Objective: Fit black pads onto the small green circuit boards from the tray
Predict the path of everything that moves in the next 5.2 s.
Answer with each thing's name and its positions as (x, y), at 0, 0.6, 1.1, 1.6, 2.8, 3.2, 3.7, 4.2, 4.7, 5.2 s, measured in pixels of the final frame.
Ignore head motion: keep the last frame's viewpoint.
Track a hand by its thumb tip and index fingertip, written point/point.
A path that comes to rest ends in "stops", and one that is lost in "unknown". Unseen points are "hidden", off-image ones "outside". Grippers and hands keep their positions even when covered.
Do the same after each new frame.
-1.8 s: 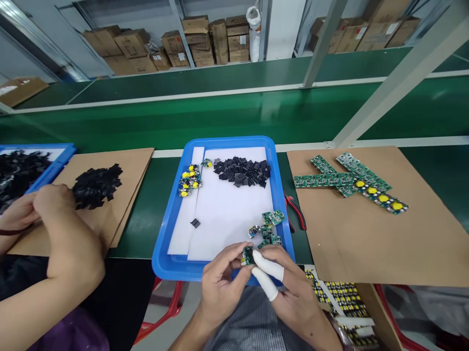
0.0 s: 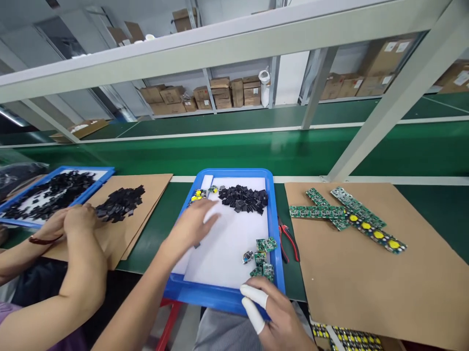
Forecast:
black square pad: (197, 243) (196, 245) (218, 262) (248, 286) (244, 294) (244, 289) hidden hidden hidden hidden
small green circuit board with yellow LED: hidden hidden hidden hidden hidden hidden hidden hidden (198, 206) (223, 237)
left hand: (220, 217)/(222, 207) (212, 265)/(219, 261) (222, 279)/(233, 268) (238, 302)/(246, 298) (204, 234)/(206, 225) (232, 284)/(234, 288) (188, 246)/(194, 249) (200, 232)/(205, 230) (195, 210)/(201, 206) (223, 239)/(229, 232)
right hand: (252, 301)/(240, 289) (252, 307)/(239, 296) (254, 303)/(245, 287) (250, 297)/(248, 285) (252, 299)/(247, 293) (246, 289)/(248, 293) (241, 299)/(238, 296) (244, 304)/(238, 299) (246, 311)/(240, 303) (246, 308)/(238, 305)

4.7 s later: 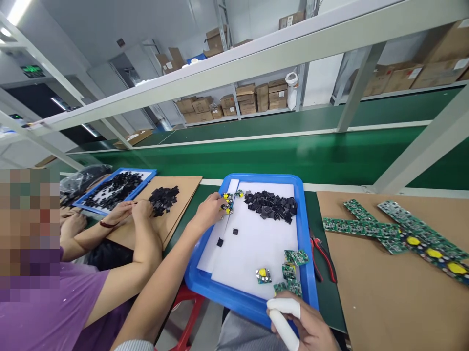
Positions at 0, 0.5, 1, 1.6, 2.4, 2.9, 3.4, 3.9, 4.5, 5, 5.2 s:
black square pad: hidden hidden hidden hidden (294, 291) (300, 298) (284, 305) stops
small green circuit board with yellow LED: (226, 207) (251, 239) (257, 249) (257, 249) (257, 249) (256, 244) (244, 225) (223, 200) hidden hidden hidden
left hand: (223, 210)/(228, 207) (250, 242)/(256, 235) (267, 211)/(264, 205) (258, 208)/(258, 204) (252, 273)/(257, 256) (254, 250)/(261, 234) (240, 227)/(247, 214) (222, 206)/(226, 197) (229, 201)/(233, 195) (236, 194)/(240, 190) (241, 204)/(240, 187)
right hand: (274, 319)/(267, 310) (274, 316)/(265, 312) (274, 313)/(266, 309) (274, 313)/(265, 311) (298, 303)/(295, 288) (307, 306)/(305, 297) (291, 307)/(287, 304) (294, 310)/(289, 304) (292, 310)/(288, 304) (296, 315)/(287, 302) (292, 313)/(287, 303)

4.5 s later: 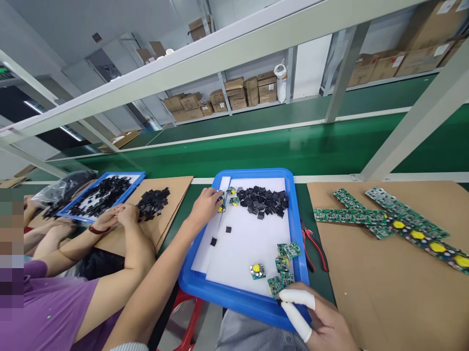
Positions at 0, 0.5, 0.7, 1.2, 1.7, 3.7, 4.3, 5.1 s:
black square pad: (279, 300) (277, 299) (278, 300) (278, 298) (279, 292) (277, 296) (282, 284) (271, 283)
left hand: (220, 201)/(224, 194) (227, 193)/(231, 188) (233, 202)/(231, 185) (234, 198)/(235, 189) (234, 195)/(230, 196) (221, 191)/(220, 184) (246, 244)/(249, 222) (255, 284)/(260, 265)
right hand: (285, 305)/(282, 299) (290, 309)/(281, 297) (286, 307)/(281, 298) (285, 304)/(282, 297) (285, 299)/(280, 293) (282, 303)/(280, 295) (288, 293)/(284, 280) (278, 292)/(276, 287)

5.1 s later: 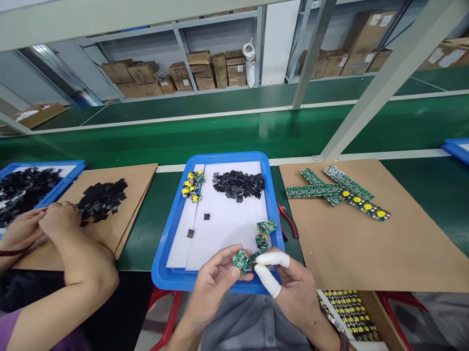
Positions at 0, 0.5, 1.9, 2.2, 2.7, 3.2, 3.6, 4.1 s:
small green circuit board with yellow LED: (242, 260) (244, 260) (249, 265) (246, 260) (245, 264) (244, 265) (242, 253) (197, 178)
left hand: (239, 268)/(242, 248) (239, 265)/(242, 249) (252, 277)/(249, 259) (247, 268)/(247, 253) (249, 271)/(247, 252) (250, 271)/(246, 253) (240, 255)/(242, 239) (190, 193)/(203, 188)
right hand: (261, 269)/(259, 265) (258, 264)/(256, 261) (258, 271)/(250, 270) (258, 274)/(250, 254) (259, 273)/(248, 258) (253, 278)/(243, 263) (256, 279)/(248, 260) (261, 278)/(253, 268)

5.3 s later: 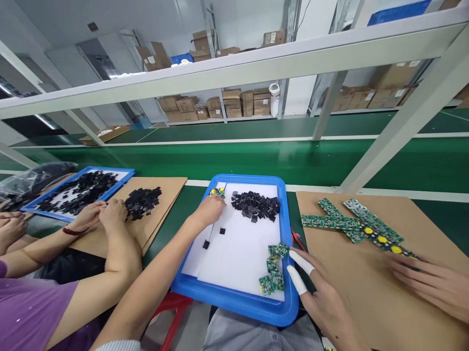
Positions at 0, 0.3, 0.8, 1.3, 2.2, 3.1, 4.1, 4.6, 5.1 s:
black square pad: (222, 231) (222, 231) (240, 255) (267, 290) (259, 290) (268, 310) (265, 296) stops
left hand: (229, 211)/(228, 209) (221, 214)/(229, 211) (258, 274)/(259, 275) (261, 284)/(253, 284) (254, 290)/(257, 277) (262, 305)/(265, 284) (219, 240)/(224, 230) (213, 230)/(220, 226) (220, 240)/(223, 238)
right hand: (295, 272)/(289, 253) (297, 283)/(289, 263) (277, 290)/(273, 272) (275, 292)/(269, 286) (267, 289)/(261, 285) (269, 309)/(265, 297) (269, 296)/(265, 293) (269, 296)/(264, 294) (268, 292)/(265, 284)

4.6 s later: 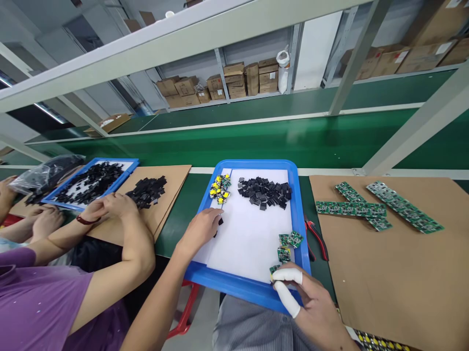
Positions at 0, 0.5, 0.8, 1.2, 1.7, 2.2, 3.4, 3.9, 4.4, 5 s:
black square pad: (272, 283) (275, 282) (271, 274) (272, 271) (272, 279) (272, 275) (271, 278) (272, 275) (272, 283) (270, 280)
left hand: (218, 218)/(226, 214) (225, 230)/(228, 227) (266, 278)/(270, 273) (266, 274)/(268, 270) (267, 278)/(270, 272) (264, 279)/(267, 268) (265, 280)/(266, 276) (264, 278)/(264, 274) (265, 283)/(267, 280) (264, 281)/(266, 273)
right hand: (279, 285)/(274, 283) (278, 282)/(275, 273) (277, 279)/(270, 269) (278, 276)/(272, 272) (278, 283)/(272, 279) (281, 279)/(274, 273) (279, 280)/(270, 277) (281, 280)/(274, 272) (280, 282)/(273, 281) (279, 286)/(271, 278)

